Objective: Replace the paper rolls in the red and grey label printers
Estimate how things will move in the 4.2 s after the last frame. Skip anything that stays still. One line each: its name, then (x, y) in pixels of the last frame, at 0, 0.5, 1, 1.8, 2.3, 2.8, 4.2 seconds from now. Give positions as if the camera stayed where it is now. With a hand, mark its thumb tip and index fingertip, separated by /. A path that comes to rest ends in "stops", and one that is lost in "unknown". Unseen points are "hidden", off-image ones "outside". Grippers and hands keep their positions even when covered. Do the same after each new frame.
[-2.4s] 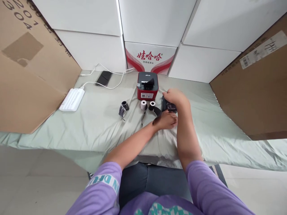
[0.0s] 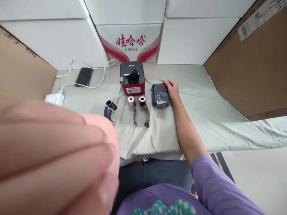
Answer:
right hand: (164, 80)/(162, 84) (166, 82)/(163, 85) (167, 83)/(165, 85) (168, 83)/(165, 86) (169, 93)/(169, 88) (169, 102)/(167, 96) (174, 100)/(171, 99)

